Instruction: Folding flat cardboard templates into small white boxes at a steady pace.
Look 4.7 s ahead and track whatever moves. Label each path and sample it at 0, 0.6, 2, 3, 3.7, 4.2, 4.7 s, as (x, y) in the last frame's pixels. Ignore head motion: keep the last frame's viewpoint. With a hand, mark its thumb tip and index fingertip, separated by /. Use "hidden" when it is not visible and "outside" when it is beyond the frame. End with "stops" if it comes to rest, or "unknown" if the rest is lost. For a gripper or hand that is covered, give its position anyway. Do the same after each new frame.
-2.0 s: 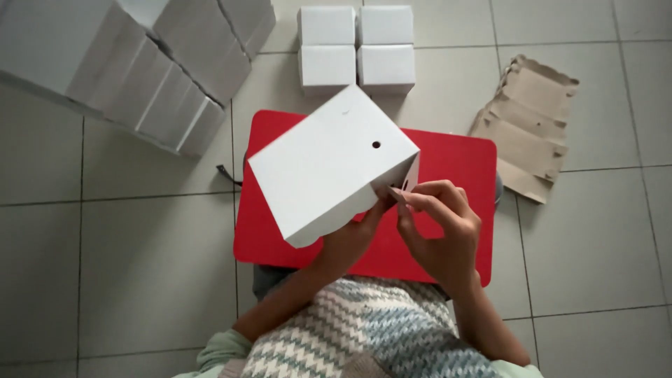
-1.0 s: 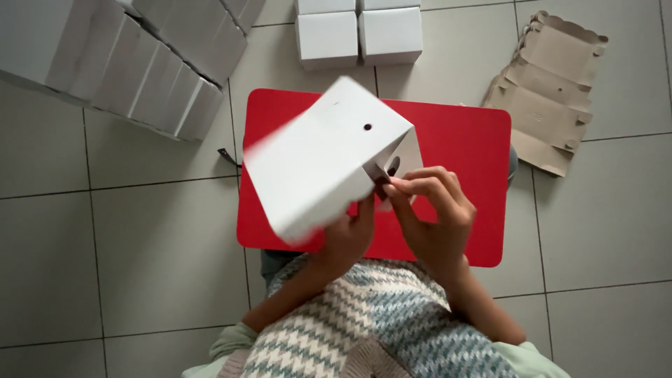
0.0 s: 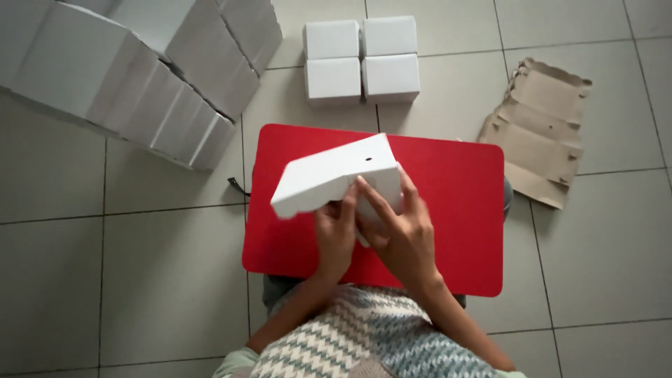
white folded cardboard box: (341, 181) (361, 203) (365, 193) (376, 208) (376, 220) (375, 207) (343, 176)
left hand: (356, 183)/(355, 183) (387, 219)/(369, 208) (378, 198)/(377, 189) (240, 221)/(254, 180) (356, 210)/(365, 183) (359, 208)/(352, 169) (368, 221)/(345, 156)
right hand: (360, 210)/(364, 179) (383, 221)/(392, 170) (394, 202)/(399, 204) (439, 184)/(435, 173) (380, 264)/(389, 197) (374, 267)/(377, 209) (371, 197)/(368, 182)

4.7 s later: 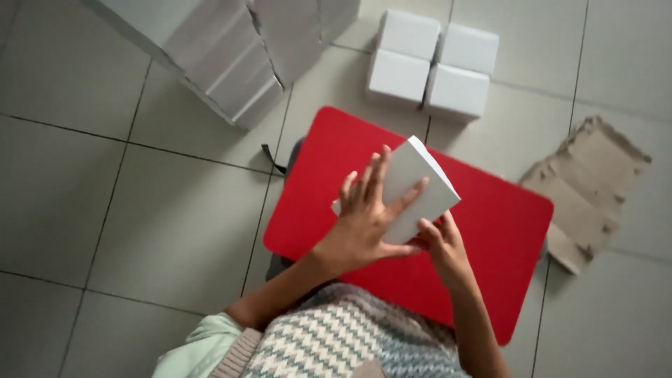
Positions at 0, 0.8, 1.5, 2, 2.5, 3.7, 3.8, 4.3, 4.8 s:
white folded cardboard box: (404, 191) outside outside stops
brown and white cardboard box template: (583, 191) (583, 191) (583, 191) (583, 191) (572, 203) (565, 202) (566, 203) outside (481, 194)
left hand: (418, 245)/(422, 176) (180, 39)/outside (167, 60)/outside (527, 200)/(540, 179) (552, 265)/(558, 264) (548, 230)/(558, 229) (525, 246)/(532, 240) (576, 246)/(578, 231) (469, 127)/(470, 113)
right hand: (424, 219)/(422, 202) outside (344, 33)/(382, 3) (580, 222)/(580, 216) (547, 237)/(554, 227) (581, 223)/(576, 229) (572, 222)/(577, 232) outside (539, 271)/(527, 262)

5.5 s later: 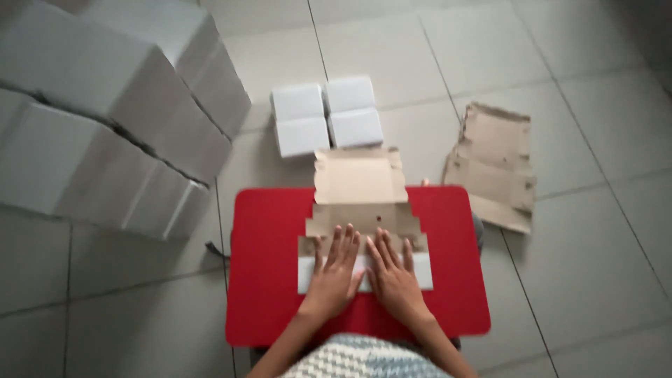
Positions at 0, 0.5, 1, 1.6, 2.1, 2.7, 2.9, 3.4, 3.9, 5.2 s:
brown and white cardboard box template: (363, 218) (365, 222) (352, 230) (358, 268) (357, 262) (351, 264) (354, 267) (353, 266) (356, 266) (353, 238)
left hand: (361, 269)/(358, 233) (344, 264)/(342, 234) (349, 329)/(335, 261) (304, 326)/(308, 313) (358, 274)/(353, 243) (343, 266)/(343, 234) (343, 265)/(339, 234) (333, 248)/(322, 219) (355, 256)/(349, 227) (364, 224)/(366, 218)
right hand: (376, 270)/(373, 240) (364, 279)/(361, 255) (376, 320)/(405, 251) (430, 315)/(418, 309) (367, 283)/(366, 252) (354, 230)/(357, 200) (352, 228)/(356, 214) (377, 246)/(379, 220) (362, 255)/(361, 229) (410, 248)/(412, 242)

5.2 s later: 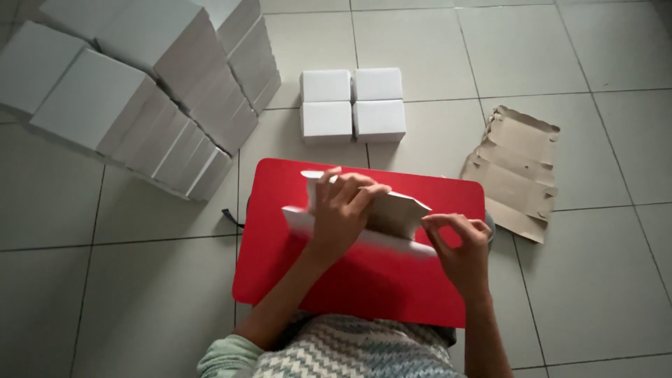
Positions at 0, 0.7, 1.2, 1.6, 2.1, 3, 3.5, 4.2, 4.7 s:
brown and white cardboard box template: (368, 213) (355, 236) (339, 233) (336, 226) (337, 224) (374, 228) (375, 250) (361, 229) (361, 229)
left hand: (381, 196)/(384, 190) (390, 251)/(386, 233) (384, 256)/(381, 254) (389, 265)/(391, 239) (386, 268)/(387, 242) (384, 256)/(396, 263) (366, 303)/(377, 225) (397, 282)/(400, 256) (394, 280)/(402, 252)
right hand: (422, 226)/(425, 220) (409, 255)/(413, 262) (396, 251)/(402, 258) (395, 251)/(402, 254) (391, 252)/(400, 256) (446, 233)/(469, 200) (435, 252)/(439, 247) (407, 255)/(409, 247) (410, 255)/(411, 245)

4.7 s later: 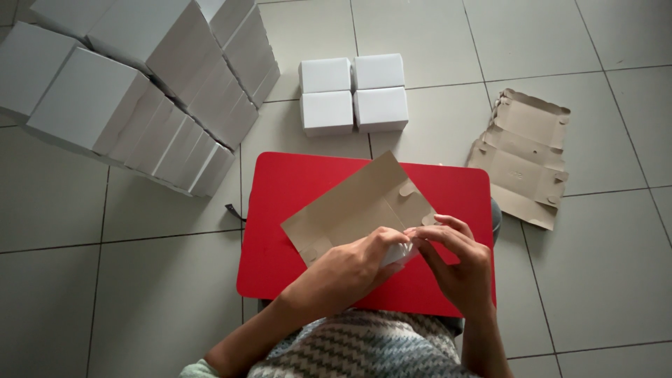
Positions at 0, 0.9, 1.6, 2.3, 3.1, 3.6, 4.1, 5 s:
brown and white cardboard box template: (362, 218) (381, 200) (370, 198) (373, 200) (357, 198) (352, 194) (344, 201) (348, 204)
left hand: (397, 269)/(404, 240) (376, 260)/(390, 243) (385, 246)/(386, 219) (381, 245)/(381, 238) (396, 261)/(389, 233) (376, 238)/(367, 235) (378, 242)/(376, 243) (388, 248)/(387, 241)
right hand: (414, 243)/(414, 234) (389, 264)/(381, 254) (399, 240)/(397, 228) (454, 213)/(468, 194) (408, 252)/(397, 201) (418, 234)/(417, 208) (386, 247)/(393, 247) (384, 245)/(390, 245)

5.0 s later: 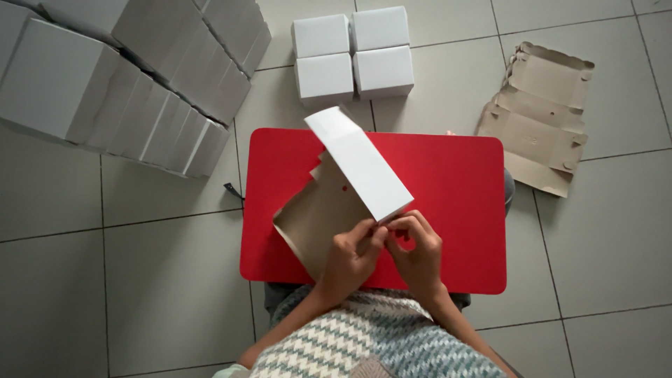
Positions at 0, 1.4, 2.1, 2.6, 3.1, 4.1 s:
brown and white cardboard box template: (344, 187) (335, 172) (326, 185) (329, 180) (333, 181) (375, 198)
left hand: (387, 234)/(387, 225) (365, 217)/(363, 214) (357, 216)/(363, 211) (366, 218)/(366, 210) (369, 233)/(372, 218) (369, 199)/(400, 188)
right hand: (384, 229)/(390, 229) (387, 217)/(386, 217) (380, 223)/(379, 222) (379, 221)/(377, 221) (371, 230)/(375, 228) (411, 208)/(420, 175)

